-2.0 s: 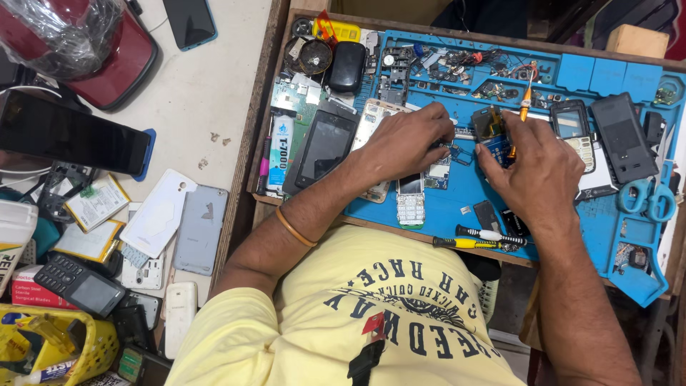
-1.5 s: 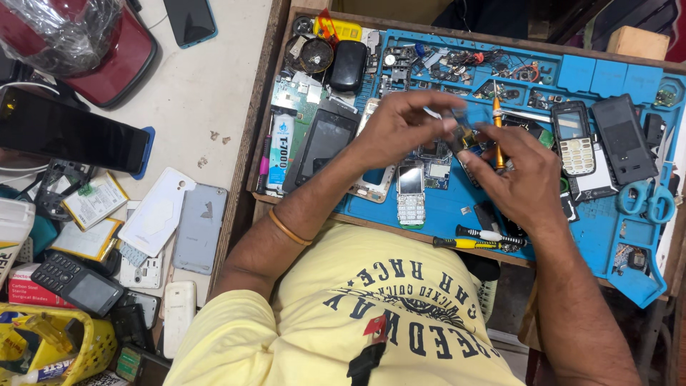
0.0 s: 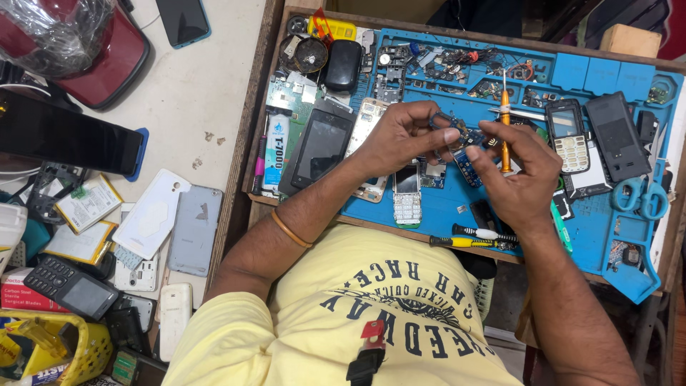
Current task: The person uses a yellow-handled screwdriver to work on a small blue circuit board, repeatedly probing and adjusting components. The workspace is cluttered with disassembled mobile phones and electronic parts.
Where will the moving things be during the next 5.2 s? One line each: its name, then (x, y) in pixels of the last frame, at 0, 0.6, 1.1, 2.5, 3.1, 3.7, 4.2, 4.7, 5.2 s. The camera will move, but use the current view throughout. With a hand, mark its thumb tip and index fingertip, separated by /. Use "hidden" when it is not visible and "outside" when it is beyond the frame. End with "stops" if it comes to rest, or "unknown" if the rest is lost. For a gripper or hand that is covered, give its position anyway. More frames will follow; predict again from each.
orange-yellow precision screwdriver: (505, 118) (497, 122) (500, 122) (502, 157) (493, 158) (484, 156) (476, 153) (469, 158) (500, 141)
small blue circuit board: (461, 133) (460, 133) (459, 133) (444, 117) (447, 118) (445, 121) (446, 123) (452, 126) (441, 128)
left hand: (450, 135)/(450, 136) (446, 137)/(449, 138) (449, 151)/(460, 103) (440, 130)/(433, 110) (443, 136)/(441, 111) (438, 126)/(450, 83) (437, 127)/(447, 91) (441, 132)/(460, 92) (438, 120)/(450, 76)
right hand: (470, 150)/(484, 128) (457, 158)/(476, 134) (460, 157)/(479, 133) (493, 156)/(495, 139) (480, 157)/(490, 146) (475, 159)/(480, 146) (466, 156)/(471, 145) (459, 156)/(466, 143) (492, 142)/(497, 129)

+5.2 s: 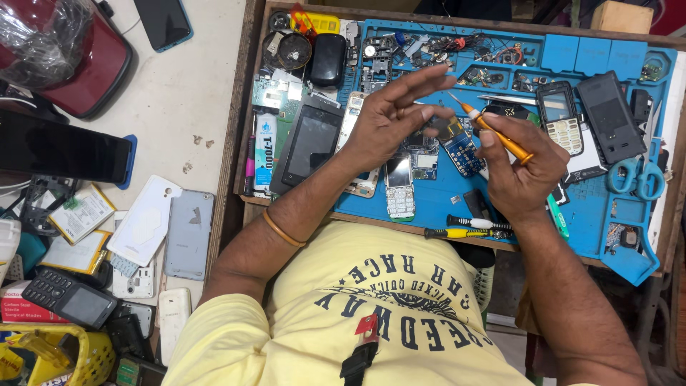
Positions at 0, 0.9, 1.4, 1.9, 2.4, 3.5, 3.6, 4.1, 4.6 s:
orange-yellow precision screwdriver: (493, 131) (449, 142) (482, 127) (508, 109) (488, 114) (493, 115) (496, 115) stops
small blue circuit board: (433, 120) (430, 145) (440, 135) (460, 124) (459, 130) stops
left hand: (430, 112)/(439, 66) (434, 123)/(448, 73) (432, 136)/(454, 91) (437, 121)/(447, 108) (438, 120)/(447, 111) (440, 139)/(448, 115) (439, 135)/(446, 113) (437, 134)/(446, 109) (439, 132)/(449, 106)
right hand: (485, 132)/(489, 118) (427, 169)/(430, 150) (457, 148)/(464, 137) (486, 125)/(487, 112) (451, 149)/(467, 118) (454, 146)/(471, 121) (456, 145)/(473, 120) (460, 143)/(479, 117) (457, 145)/(475, 125)

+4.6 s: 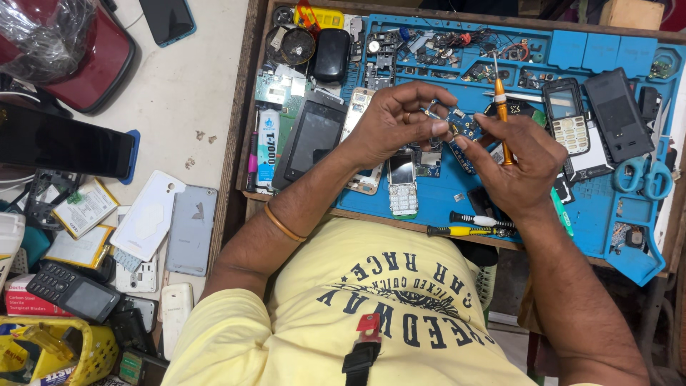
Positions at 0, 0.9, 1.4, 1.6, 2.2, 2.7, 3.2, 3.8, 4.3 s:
orange-yellow precision screwdriver: (502, 109) (511, 104) (485, 117) (492, 115) (489, 112) (511, 109) (498, 135) (486, 130) (480, 137)
small blue circuit board: (457, 121) (462, 113) (447, 119) (439, 109) (439, 138) (430, 91) (426, 92) (430, 97) (434, 102)
left hand: (440, 127)/(451, 101) (426, 98)/(456, 90) (431, 102)/(456, 94) (418, 86)/(446, 82) (441, 120)/(459, 113) (429, 91)/(430, 99) (427, 92)/(426, 91) (430, 96)/(428, 96) (439, 110)/(438, 102)
right hand: (459, 140)/(477, 120) (467, 131)/(485, 108) (447, 152)/(465, 128) (457, 143)/(471, 125) (467, 134)/(470, 129) (491, 126)/(510, 92) (492, 139)/(487, 116) (478, 134)/(480, 111) (467, 134)/(472, 117)

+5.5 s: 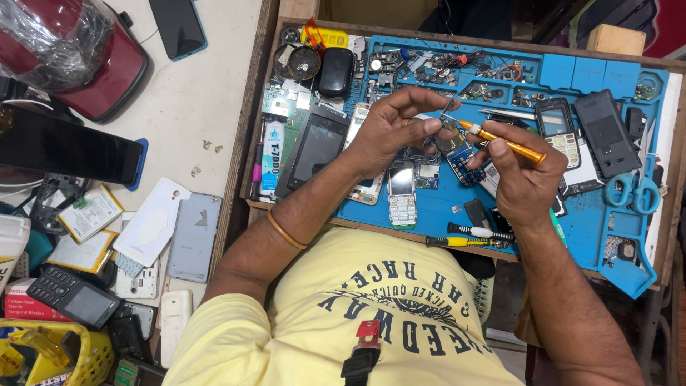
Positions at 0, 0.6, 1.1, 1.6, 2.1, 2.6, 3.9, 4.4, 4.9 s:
orange-yellow precision screwdriver: (495, 139) (497, 140) (498, 140) (509, 136) (493, 139) (489, 142) (487, 145) stops
left hand: (434, 124)/(440, 104) (432, 119)/(439, 85) (430, 118)/(438, 82) (430, 116)/(442, 86) (431, 115)/(450, 89) (435, 124)/(452, 93) (425, 102)/(444, 87) (432, 113)/(450, 93) (431, 109)/(451, 93)
right hand: (496, 145)/(489, 127) (498, 145)/(489, 127) (502, 142)/(489, 130) (515, 137)/(499, 124) (489, 146)/(486, 123) (484, 146)/(483, 125) (483, 150)/(480, 127) (469, 149)/(473, 129) (472, 148)/(476, 128)

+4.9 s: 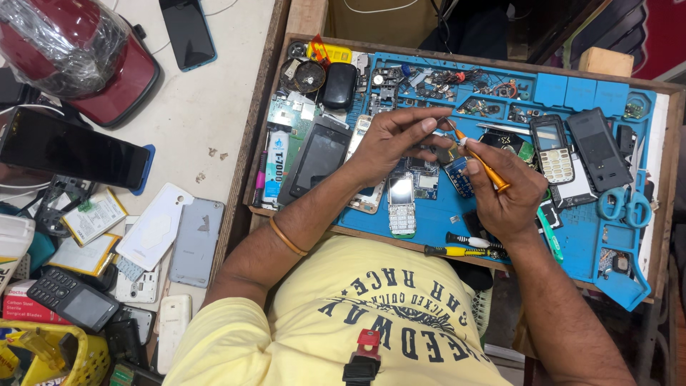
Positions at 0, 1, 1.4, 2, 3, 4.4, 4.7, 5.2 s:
orange-yellow precision screwdriver: (478, 159) (477, 161) (491, 155) (475, 144) (481, 136) (481, 139) (482, 138) (493, 136)
small blue circuit board: (439, 127) (436, 130) (424, 126) (434, 149) (447, 146) (444, 144) (445, 143) (452, 143)
left hand: (429, 124)/(447, 110) (431, 127)/(445, 115) (420, 114)/(432, 107) (445, 167)/(445, 142) (437, 143)/(439, 130) (437, 152)/(446, 139) (438, 150)/(449, 135) (433, 136)/(448, 123)
right hand: (468, 161)/(471, 143) (470, 165)/(468, 147) (487, 159)/(484, 142) (454, 164)/(460, 145) (452, 166)/(462, 139) (455, 163)/(466, 139) (455, 164)/(467, 142) (461, 160)/(475, 139)

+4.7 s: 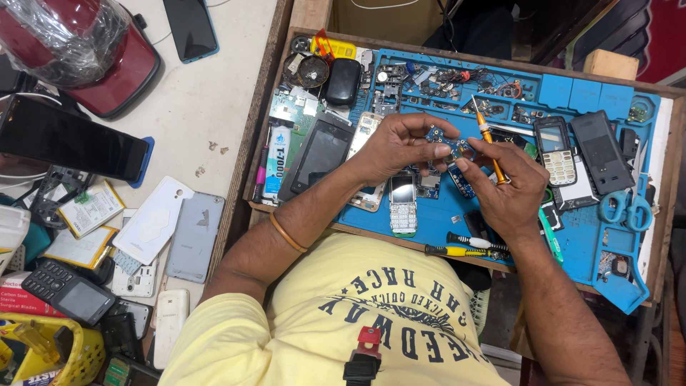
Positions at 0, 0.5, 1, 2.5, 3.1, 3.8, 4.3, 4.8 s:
orange-yellow precision screwdriver: (488, 138) (498, 138) (495, 138) (520, 126) (484, 167) (484, 171) (483, 170) (489, 167)
small blue circuit board: (450, 143) (458, 143) (457, 141) (448, 134) (436, 129) (444, 130) (452, 129) (455, 124)
left hand: (443, 149)/(454, 135) (438, 136)/(453, 123) (436, 133)/(454, 122) (438, 146)/(450, 121) (435, 141)/(443, 114) (434, 146)/(443, 120) (438, 151)/(446, 128) (437, 139)/(447, 123)
right hand: (460, 164)/(472, 143) (466, 160)/(481, 139) (462, 164)/(478, 143) (475, 156)/(501, 129) (484, 178)/(476, 153) (482, 174)/(473, 153) (476, 168)/(473, 151) (484, 166)/(480, 147)

